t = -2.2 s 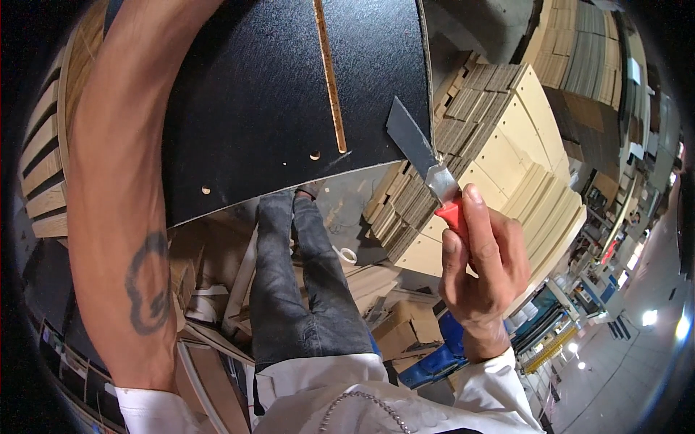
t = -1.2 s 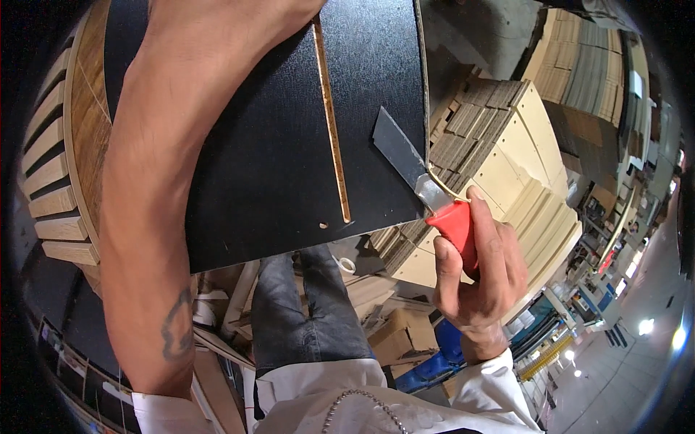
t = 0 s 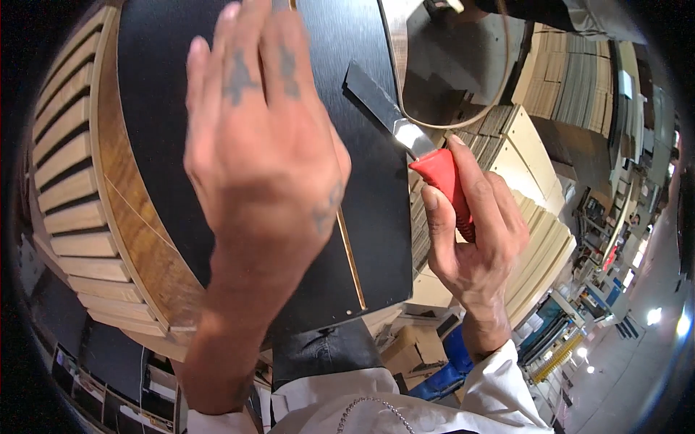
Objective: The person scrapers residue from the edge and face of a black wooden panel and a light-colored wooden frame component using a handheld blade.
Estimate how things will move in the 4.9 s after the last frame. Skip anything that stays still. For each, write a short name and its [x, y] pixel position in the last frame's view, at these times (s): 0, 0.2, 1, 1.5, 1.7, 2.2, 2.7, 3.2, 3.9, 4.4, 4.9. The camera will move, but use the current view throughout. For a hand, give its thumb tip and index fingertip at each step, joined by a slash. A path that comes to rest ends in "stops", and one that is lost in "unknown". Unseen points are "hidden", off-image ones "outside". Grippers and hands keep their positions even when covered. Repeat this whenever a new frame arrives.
red-handled utility knife: [425, 154] [423, 106] outside [480, 215] [414, 275] [409, 284] [414, 285] [423, 281] [427, 280] [438, 281] [445, 149]
black grooved wooden panel: [271, 136] [257, 106] [243, 81] [254, 116] [261, 126] [243, 134] [261, 136] [276, 170] [279, 179] [318, 203] [257, 177]
left hand: [269, 71]/[276, 21] [289, 82]/[296, 24] [304, 97]/[297, 41] [344, 25]/outside [330, 114]/[360, 39] [320, 277]/[373, 239] [345, 301]/[370, 250] [312, 262]/[364, 230] [327, 268]/[378, 246] [293, 143]/[297, 62] outside
right hand: [425, 190]/[455, 140] [422, 143]/[450, 92] outside [457, 216]/[449, 211] [397, 283]/[388, 280] [368, 295]/[378, 286] [371, 294]/[380, 279] [385, 296]/[390, 272] [388, 298]/[388, 273] [462, 269]/[430, 242] [444, 155]/[441, 114]

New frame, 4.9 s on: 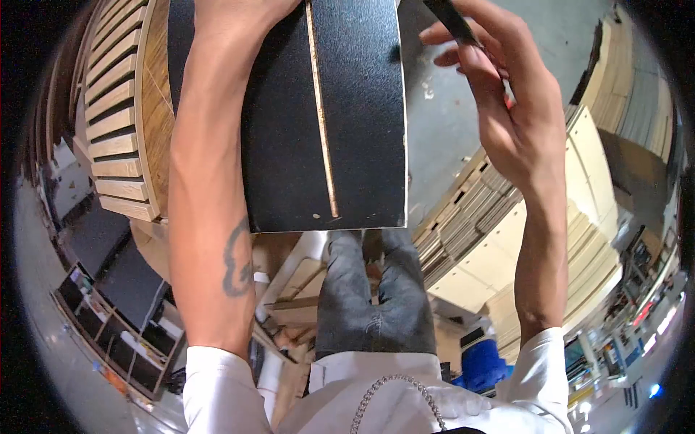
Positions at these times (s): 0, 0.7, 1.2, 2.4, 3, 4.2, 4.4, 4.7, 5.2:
red-handled utility knife: [476, 49] outside outside [531, 35] hidden outside outside [488, 4] [466, 157]
black grooved wooden panel: [299, 71] [326, 47] [347, 44] [337, 62] stops
right hand: [478, 60]/[462, 8] outside outside [503, 11]/outside [457, 165]/[429, 132] outside outside outside [426, 167]/[409, 127]

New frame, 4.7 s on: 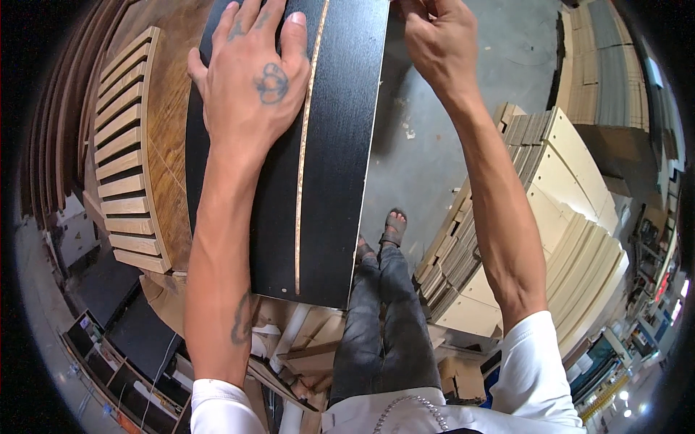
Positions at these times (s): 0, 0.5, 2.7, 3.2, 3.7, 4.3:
red-handled utility knife: [407, 38] [410, 194] [416, 292] [410, 307] [422, 353] [413, 370]
right hand: outside [378, 210]/[347, 180] [383, 305]/[347, 295] [380, 317]/[347, 311] [419, 330]/[422, 304] [404, 364]/[409, 341]

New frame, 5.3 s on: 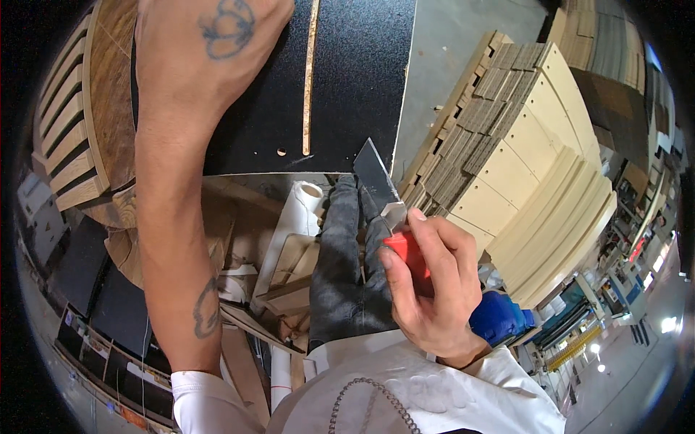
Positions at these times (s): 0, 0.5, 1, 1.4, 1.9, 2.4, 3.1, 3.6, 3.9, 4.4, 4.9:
red-handled utility knife: [400, 226] [401, 225] [404, 214] [407, 198] [454, 196] [410, 200] [407, 196] [401, 186] [409, 159] [406, 192] [406, 151]
black grooved wooden panel: [295, 38] [294, 41] [300, 41] [302, 43] [300, 39] [287, 38] [285, 38] [286, 37] [285, 34] [290, 30] [285, 25]
right hand: [384, 252]/[409, 211] [396, 250]/[414, 207] [403, 243]/[414, 196] [405, 222]/[419, 175] [419, 217]/[433, 167] [403, 231]/[412, 176] [409, 232]/[410, 169] [406, 222]/[405, 157] [414, 194]/[414, 129] [401, 223]/[407, 161] [414, 183]/[410, 118]

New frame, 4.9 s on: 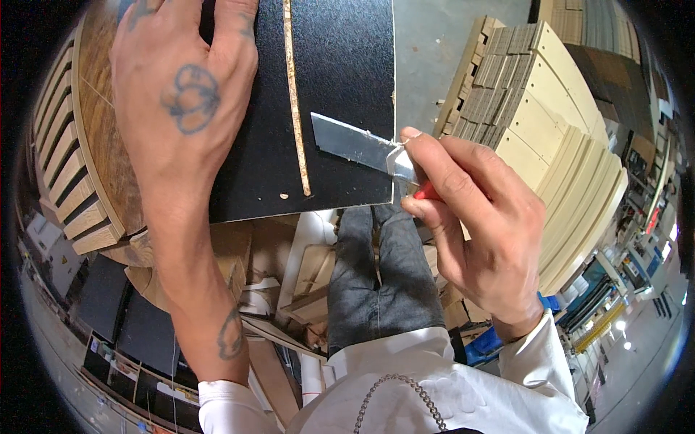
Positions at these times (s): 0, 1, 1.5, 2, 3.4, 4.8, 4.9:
red-handled utility knife: [410, 170] [420, 50] outside outside outside [514, 98] [507, 95]
black grooved wooden panel: [274, 54] [269, 29] outside outside outside stops
right hand: [421, 199]/[410, 139] [420, 82]/[409, 28] outside outside [518, 23]/outside [508, 70]/[483, 57] [504, 74]/[476, 51]

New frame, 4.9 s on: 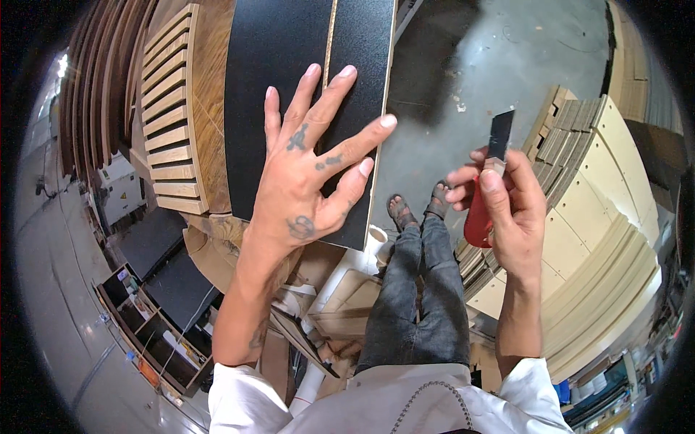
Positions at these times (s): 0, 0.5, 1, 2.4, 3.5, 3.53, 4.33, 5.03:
red-handled utility knife: [489, 189] [454, 185] [440, 168] [452, 19] [448, 55] [449, 64] outside [441, 106]
left hand: [361, 166]/[379, 117] [386, 219]/[371, 87] [339, 126]/[309, 49] [330, 47]/[294, 12] [324, 46]/[285, 12] stops
right hand: [486, 172]/[475, 147] [449, 171]/[435, 156] [429, 174]/[408, 135] outside [416, 44]/[381, 12] [416, 58]/[378, 29] [415, 6]/outside [403, 103]/[368, 81]

